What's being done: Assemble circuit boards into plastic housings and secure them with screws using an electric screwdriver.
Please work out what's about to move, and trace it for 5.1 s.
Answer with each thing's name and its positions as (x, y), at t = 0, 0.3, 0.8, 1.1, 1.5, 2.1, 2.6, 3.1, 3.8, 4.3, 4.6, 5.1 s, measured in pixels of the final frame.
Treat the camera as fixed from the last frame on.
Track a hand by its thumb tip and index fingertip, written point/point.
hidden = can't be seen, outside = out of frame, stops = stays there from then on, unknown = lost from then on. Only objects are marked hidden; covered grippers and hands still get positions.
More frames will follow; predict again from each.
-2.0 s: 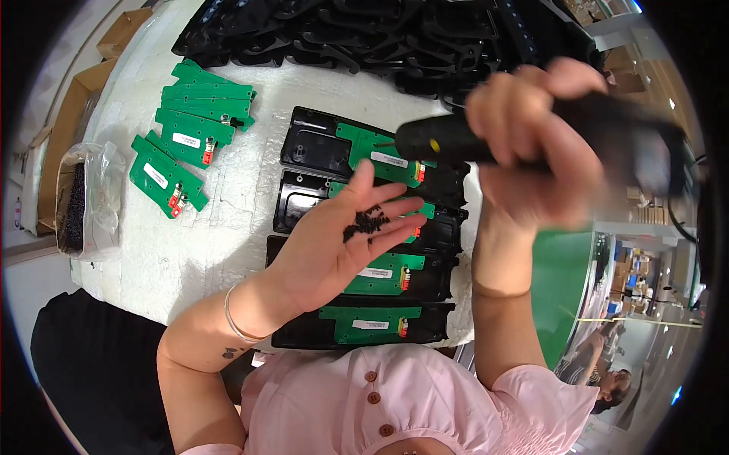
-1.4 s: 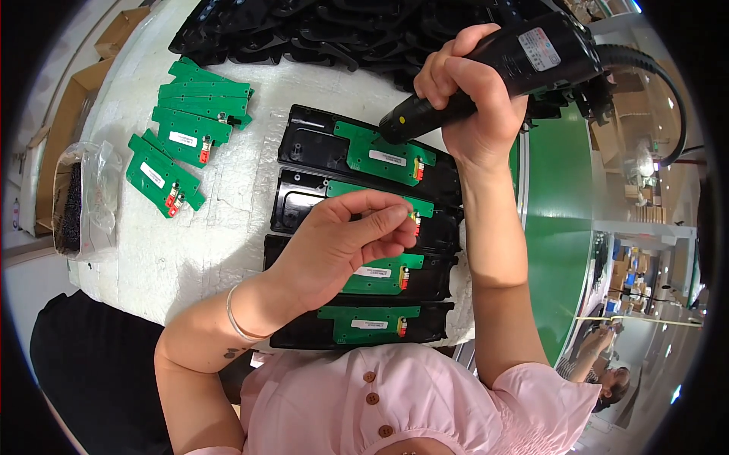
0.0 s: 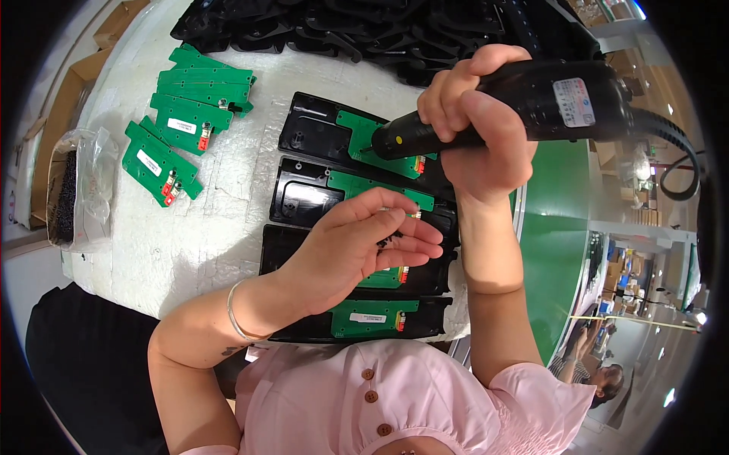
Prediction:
black electric screwdriver: (501, 108) (493, 96) (485, 94) (482, 94) (559, 229) (523, 139) (517, 128) (561, 256) (542, 158) (539, 155) (535, 147) (567, 226)
handful of small black screws: (387, 239) (370, 219) (363, 211) (357, 201) (370, 219) (389, 246) (371, 220) (379, 234) (389, 254) (381, 236) (376, 230) (388, 242)
left hand: (398, 204)/(423, 212) (409, 213)/(422, 217) (401, 202)/(413, 197) (389, 191)/(400, 185) (374, 177)/(390, 179) (394, 201)/(422, 217) (406, 214)/(416, 218) (382, 190)/(395, 193) (398, 216)/(423, 226) (409, 229)/(426, 236) (408, 226)/(419, 224) (390, 203)/(407, 200)
right hand: (481, 101)/(476, 59) (467, 89)/(458, 50) (470, 82)/(469, 50) (460, 88)/(451, 55) (636, 294)/(662, 239) (516, 125)/(524, 91) (489, 117)/(496, 93) (625, 317)/(653, 277) (536, 141)/(544, 113) (530, 138)/(539, 111) (524, 132)/(531, 111) (597, 257)/(638, 212)

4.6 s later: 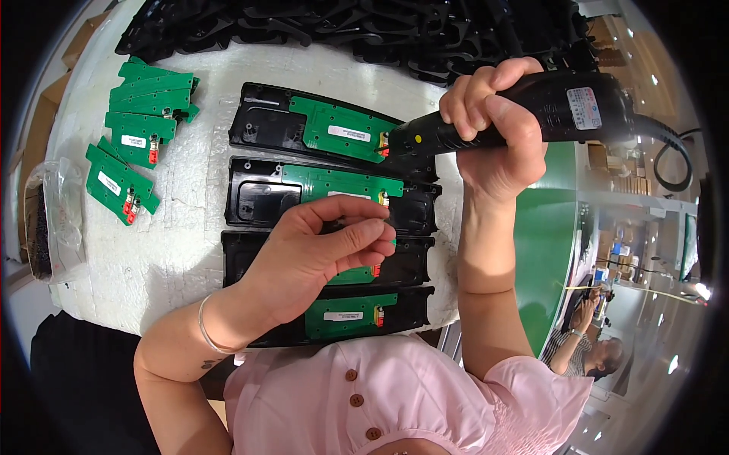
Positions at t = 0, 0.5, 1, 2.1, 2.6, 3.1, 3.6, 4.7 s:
black electric screwdriver: (509, 117) (553, 214) (553, 227) (528, 97) (549, 294) (545, 203) (535, 191) (538, 234)
handful of small black screws: (335, 225) (349, 237) (363, 250) (339, 233) (352, 248) (363, 260) (350, 244) (364, 267)
left hand: (369, 219)/(383, 214) (347, 194)/(367, 188) (355, 208)/(392, 216) (367, 229)/(380, 222) (350, 214)/(371, 219) (363, 219)/(394, 227) (376, 238)/(388, 238) (371, 220)/(400, 233)
right hand: (494, 100)/(501, 75) (591, 252)/(644, 197) (598, 264)/(631, 218) (519, 80)/(521, 70) (590, 370)/(640, 322) (541, 194)/(563, 161) (519, 177)/(530, 146) (539, 249)/(578, 198)

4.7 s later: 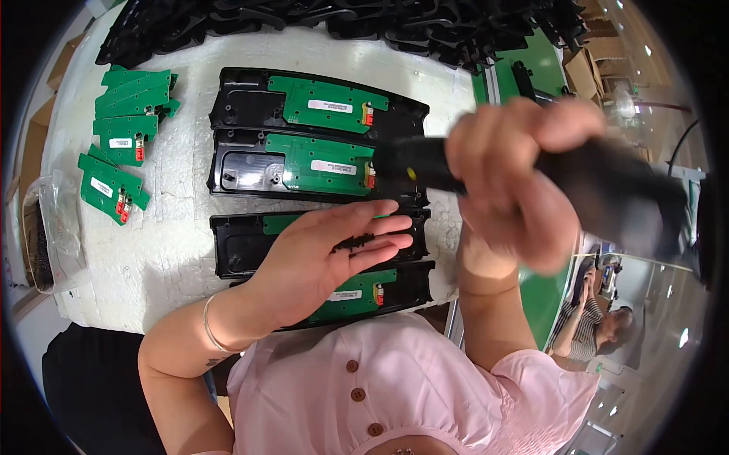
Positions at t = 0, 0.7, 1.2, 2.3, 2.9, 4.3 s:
black electric screwdriver: (530, 180) (501, 127) (548, 242) (497, 103) (487, 89) (422, 38)
handful of small black screws: (354, 241) (337, 218) hidden (330, 214) (317, 204) (324, 209)
left hand: (356, 190)/(389, 203) (368, 211)/(383, 204) (331, 180)/(353, 178) (363, 203)/(379, 203) (349, 191)/(362, 182) (365, 195)/(379, 201)
right hand: (534, 197)/(569, 133) (460, 124)/(462, 77) (610, 326)/(658, 273) (471, 91)/(482, 44) (468, 93)/(467, 38) (380, 42)/(362, 5)

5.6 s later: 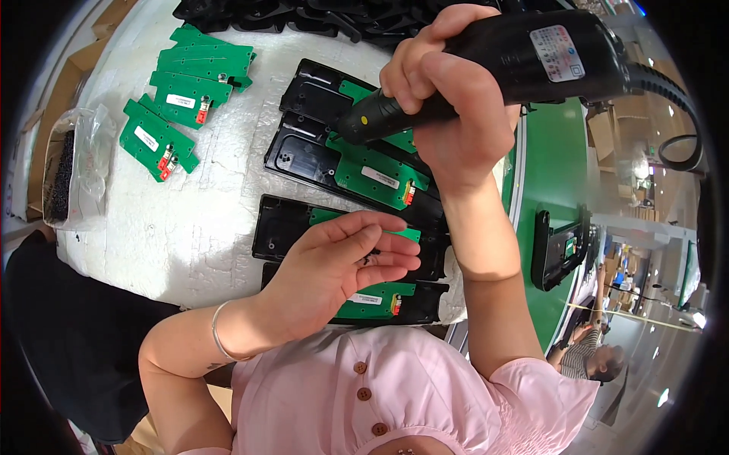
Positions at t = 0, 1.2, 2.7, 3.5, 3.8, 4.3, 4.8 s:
black electric screwdriver: (484, 74) (545, 264) (551, 300) (497, 151) (489, 142) (546, 310) (543, 282)
handful of small black screws: (368, 257) hidden hidden (349, 263) (334, 260) (352, 267) (371, 275)
left hand: (372, 220)/(401, 222) (335, 192)/(360, 192) (351, 224)/(372, 220) (366, 259)/(387, 261) (362, 254)/(379, 251) (350, 247)/(368, 234) (373, 240)/(410, 243)
right hand: (435, 46)/(446, 19) (613, 358)/(660, 285) (592, 399)/(641, 337) (448, 147)/(454, 100) (413, 147)/(428, 103) (587, 407)/(633, 350) (583, 336)/(621, 290)

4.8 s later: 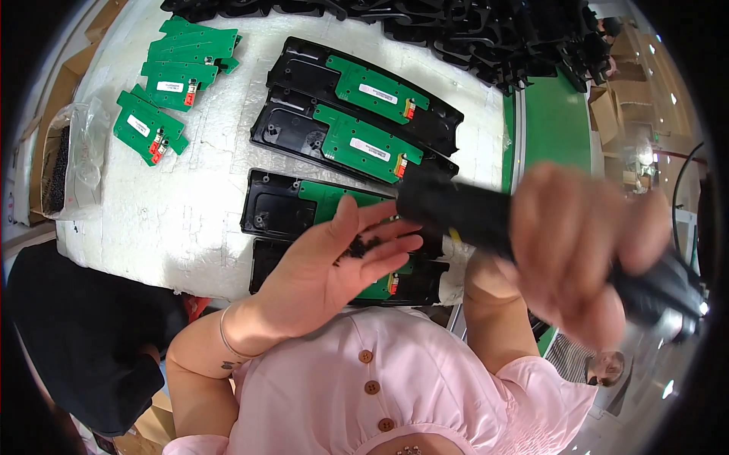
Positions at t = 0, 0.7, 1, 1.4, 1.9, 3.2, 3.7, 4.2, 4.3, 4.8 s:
black electric screwdriver: (541, 237) (487, 149) (482, 170) (380, 164) (467, 306) (533, 162) (523, 155) (543, 315) (539, 319) (516, 242)
handful of small black screws: (359, 247) (355, 268) (350, 279) (335, 305) (303, 264) hidden (357, 259) (367, 276) (369, 280) (377, 295)
left hand: (359, 209)/(400, 213) (389, 271)/(398, 279) (382, 276)/(405, 278) (354, 261)/(394, 272) (292, 219)/(336, 217) (393, 263)/(414, 263) (385, 253)/(399, 248) (375, 242)/(395, 241) (373, 242)/(395, 243) (382, 259)/(408, 264)
right hand: (594, 300)/(634, 245) (457, 140)/(467, 98) (495, 162)/(483, 86) (347, 183)/(321, 112) (540, 383)/(617, 291) (513, 145)/(526, 110) (497, 147)/(502, 113) (579, 400)/(616, 356) (569, 405)/(609, 363) (507, 248)/(524, 196)

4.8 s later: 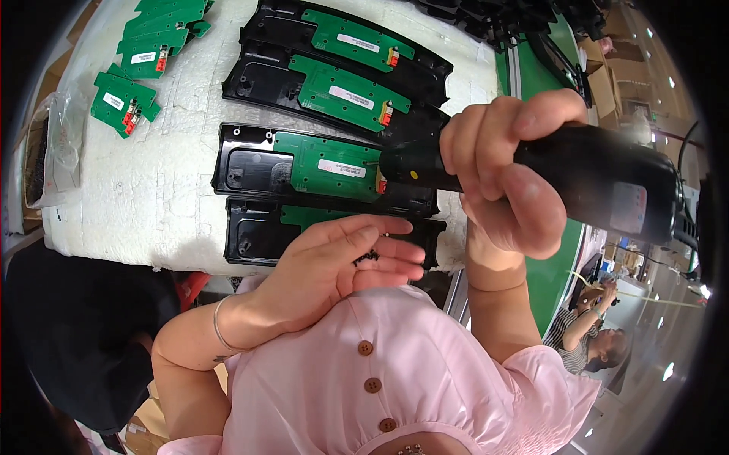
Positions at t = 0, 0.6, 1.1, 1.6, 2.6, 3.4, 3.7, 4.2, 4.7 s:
black electric screwdriver: (530, 168) (529, 168) (551, 287) (529, 142) (568, 268) (569, 275) (563, 221) (547, 175) (548, 165)
handful of small black screws: (367, 256) (336, 227) (353, 243) (369, 258) hidden hidden (388, 261) (367, 246) (355, 241)
left hand: (370, 213)/(401, 221) (365, 217)/(379, 212) (356, 192)/(386, 198) (380, 222)/(407, 227) (369, 196)/(389, 187) (377, 205)/(401, 201) (406, 221)/(432, 235) (396, 240)/(413, 241) (387, 229)/(399, 223)
right hand: (518, 178)/(532, 111) (508, 179)/(535, 123) (584, 395)/(640, 340) (521, 137)/(523, 74) (614, 363)/(658, 304) (603, 374)/(644, 319) (570, 259)/(630, 214) (547, 170)/(558, 128) (542, 159)/(546, 118)

